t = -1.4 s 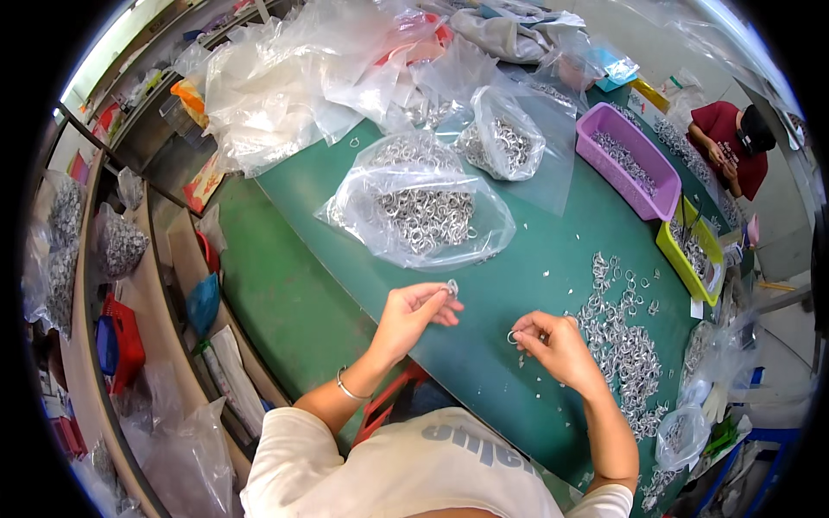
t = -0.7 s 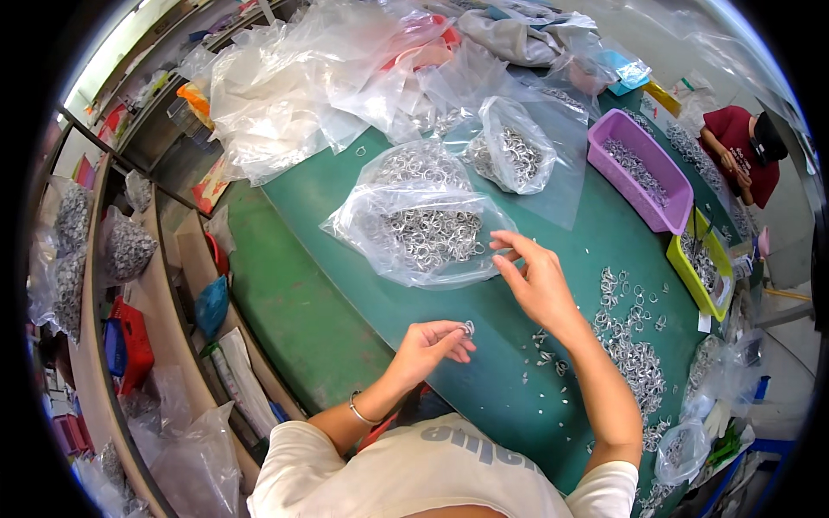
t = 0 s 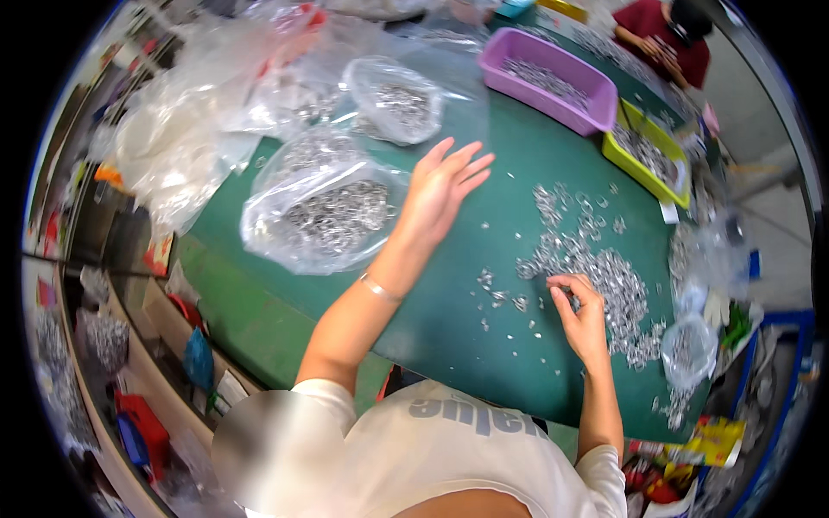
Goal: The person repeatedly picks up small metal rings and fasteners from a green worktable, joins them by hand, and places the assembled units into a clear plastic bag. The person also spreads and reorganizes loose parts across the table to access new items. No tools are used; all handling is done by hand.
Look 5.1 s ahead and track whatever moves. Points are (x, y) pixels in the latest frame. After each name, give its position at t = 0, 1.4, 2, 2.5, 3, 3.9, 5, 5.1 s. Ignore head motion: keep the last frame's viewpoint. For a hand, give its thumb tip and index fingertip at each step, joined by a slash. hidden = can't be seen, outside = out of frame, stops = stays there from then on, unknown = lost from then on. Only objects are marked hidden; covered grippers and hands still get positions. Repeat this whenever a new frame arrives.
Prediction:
tangled cluster of silver rings: hidden (420, 230) (420, 230) (416, 235) (460, 268) (478, 291) (473, 304) (473, 305)
handful of silver rings: (497, 297) (492, 298) (480, 284) (418, 294) (422, 309) (438, 317) (440, 329) (441, 324)
left hand: (469, 150)/(460, 137) (480, 296)/(491, 284) (478, 281)/(481, 273) (410, 275)/(422, 276) (428, 284)/(444, 277) (465, 307)/(467, 294) (473, 318)/(470, 288) (474, 321)/(472, 288)
right hand: (552, 294)/(554, 282) (536, 326)/(541, 307) (547, 302)/(540, 297) (428, 239)/(423, 225) (484, 254)/(474, 249) (492, 297)/(494, 275) (489, 313)/(491, 297) (490, 315)/(492, 299)

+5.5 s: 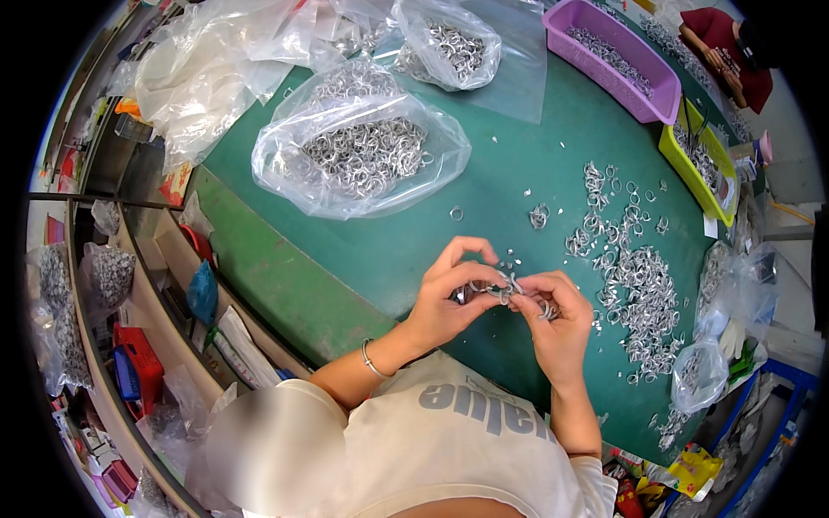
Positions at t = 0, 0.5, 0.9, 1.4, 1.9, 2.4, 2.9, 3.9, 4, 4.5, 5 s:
tangled cluster of silver rings: (503, 287) (501, 291) (483, 255) hidden hidden hidden hidden hidden hidden hidden hidden
handful of silver rings: (462, 294) (460, 299) (462, 296) (468, 309) (446, 302) (456, 59) hidden hidden hidden hidden hidden
large pile of silver rings: (646, 298) (646, 298) (646, 298) (646, 298) (646, 298) (646, 298) (648, 296) (644, 282) (646, 275) (666, 253) (666, 253)
smaller pile of silver rings: hidden hidden hidden hidden hidden hidden (587, 225) (593, 217) (594, 214) (578, 184) (578, 184)
small clump of silver rings: hidden hidden hidden hidden hidden hidden hidden (589, 315) (589, 315) (598, 318) (651, 340)
left hand: (500, 295)/(501, 275) (500, 299)/(505, 272) (476, 254)/(496, 241) (480, 254)/(511, 277) (459, 278)/(469, 268) (446, 32)/(455, 31) (551, 128)/(547, 87) (572, 241)/(595, 242) (572, 236)/(595, 237) (595, 262)/(613, 254) (590, 316)/(611, 304)
right hand: (514, 296)/(521, 285) (515, 295)/(515, 298) (540, 273)/(530, 266) (482, 306)/(490, 287) (457, 218)/(461, 205) (530, 219)/(532, 213) (623, 278)/(657, 269) (615, 309)/(643, 294) (618, 301)/(645, 286) (611, 316)/(636, 297) (666, 335)/(659, 328)

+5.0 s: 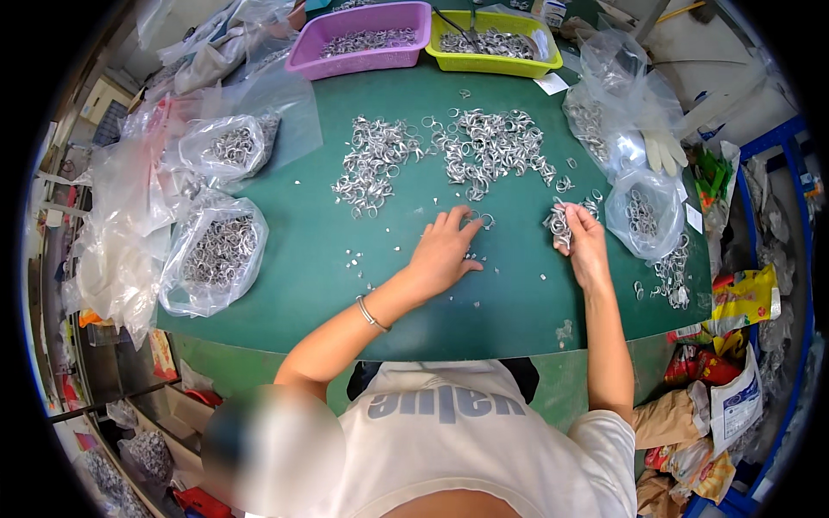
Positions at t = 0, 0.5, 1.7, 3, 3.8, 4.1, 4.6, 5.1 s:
small clump of silver rings: (558, 223) (580, 213) hidden hidden hidden hidden hidden hidden
handful of silver rings: (479, 219) (466, 237) (447, 234) (451, 219) (427, 211) (431, 211) (437, 213) (449, 222)
left hand: (470, 250)/(479, 225) (463, 250)/(467, 235) (449, 231)/(462, 218) (439, 217)/(447, 200) (423, 188)/(438, 199) (463, 220)/(474, 224) (439, 188)/(458, 192) (436, 190)/(464, 195)
right hand: (570, 206)/(559, 207) (497, 229)/(501, 214) (577, 197)/(582, 194) (451, 186)/(454, 177) (470, 177)/(477, 174) (500, 168)/(510, 160) (464, 170)/(462, 170) (450, 213)/(437, 200)

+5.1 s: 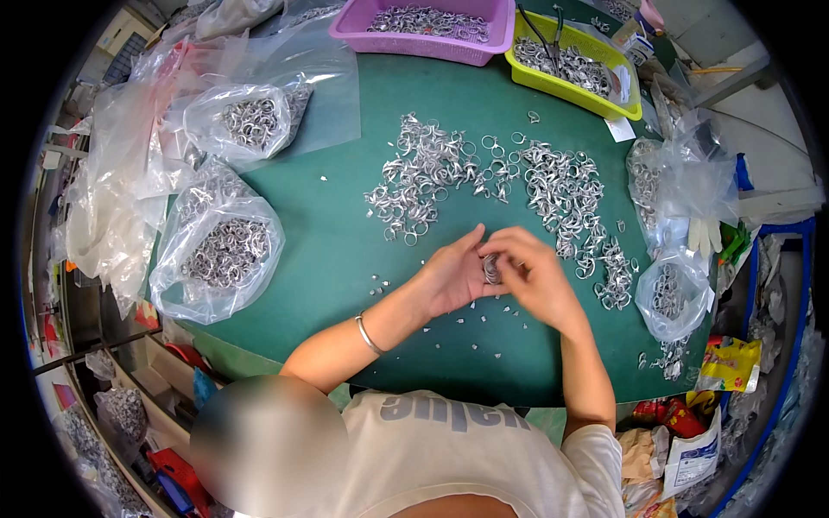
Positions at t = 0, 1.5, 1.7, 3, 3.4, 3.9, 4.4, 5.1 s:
large pile of silver rings: (565, 194) (565, 194) (565, 194) (574, 184) (589, 198) (587, 207) stops
smaller pile of silver rings: (417, 175) (417, 175) (417, 175) (412, 159) (361, 165) (351, 160) (352, 169) (352, 169)
handful of silver rings: (491, 268) (467, 266) (464, 272) hidden hidden hidden hidden hidden
left hand: (484, 229)/(513, 243) (495, 254)/(496, 234) (489, 255)/(494, 239) (411, 207)/(416, 197) (369, 194)/(376, 182) (376, 203)/(386, 190) (424, 146)/(422, 140) (434, 152)/(442, 141)
right hand: (497, 264)/(486, 246) (520, 244)/(518, 233) (521, 250)/(516, 237) (541, 215)/(538, 204) (490, 173)/(494, 138) (474, 169)/(474, 152) (468, 154)/(466, 140) (510, 141)/(510, 127)

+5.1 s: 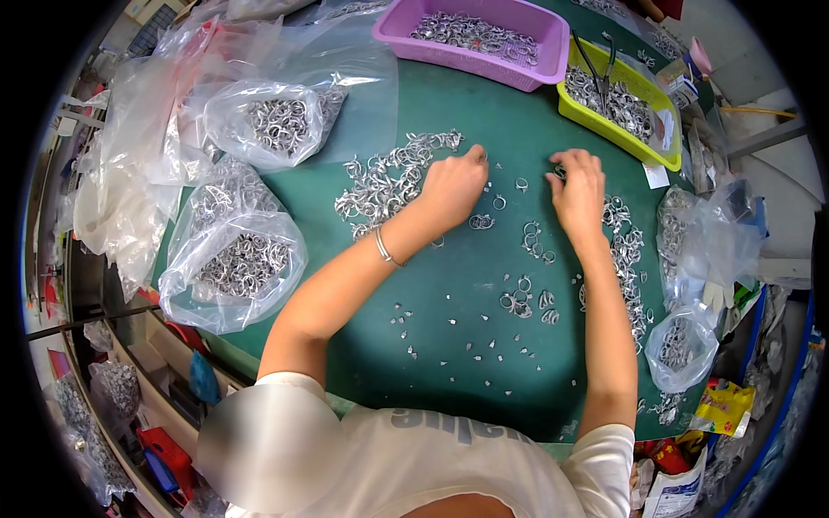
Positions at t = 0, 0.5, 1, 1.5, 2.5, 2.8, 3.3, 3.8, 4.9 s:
handful of silver rings: hidden hidden hidden hidden (484, 264) (457, 265) (492, 308) (504, 301) (513, 377)
left hand: (470, 177)/(480, 167) (468, 201)/(470, 190) (470, 211)/(474, 200) (488, 256)/(500, 239) (485, 273)/(484, 257) (468, 248)/(474, 251) (512, 288)/(515, 299) (519, 306)/(520, 299) (528, 357)/(544, 362)
right hand: (550, 177)/(551, 164) (529, 224)/(526, 206) (521, 226)/(511, 208) (543, 276)/(542, 252) (546, 320)/(552, 299) (577, 324)/(579, 318) (572, 329)/(580, 317) (566, 339)/(574, 321) (550, 363)/(556, 353)

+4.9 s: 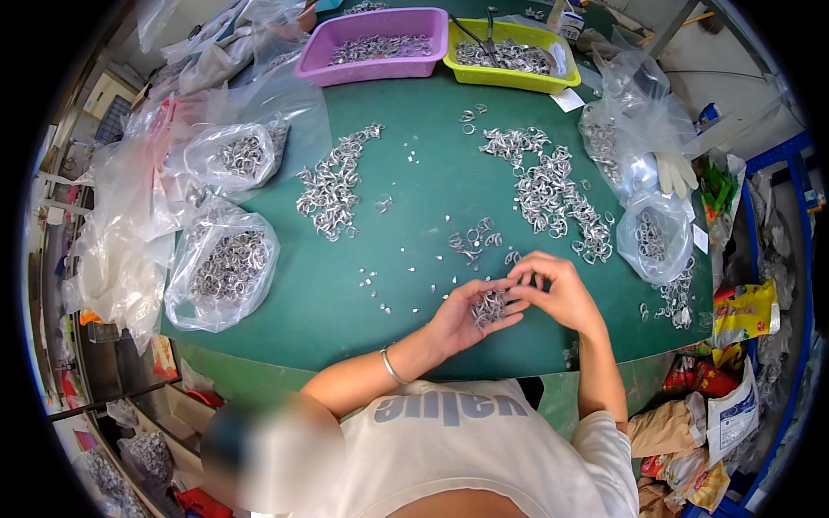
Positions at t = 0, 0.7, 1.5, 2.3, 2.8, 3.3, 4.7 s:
handful of silver rings: (488, 308) (475, 319) (468, 315) (455, 308) (457, 280) (447, 281) (449, 300)
interlocked silver rings: (484, 234) (477, 237) (480, 232) (491, 258) (487, 267) (482, 265) (495, 286)
left hand: (494, 283)/(513, 286) (489, 298)/(502, 291) (476, 284)/(489, 282) (461, 282)/(471, 280) (482, 277)/(485, 273) (472, 275)/(472, 267) (480, 289)/(485, 279)
right hand: (518, 284)/(520, 271) (495, 239)/(483, 222) (482, 234)/(486, 226) (494, 252)/(493, 252) (496, 263)/(487, 257) (501, 263)/(495, 263) (506, 277)/(506, 276)

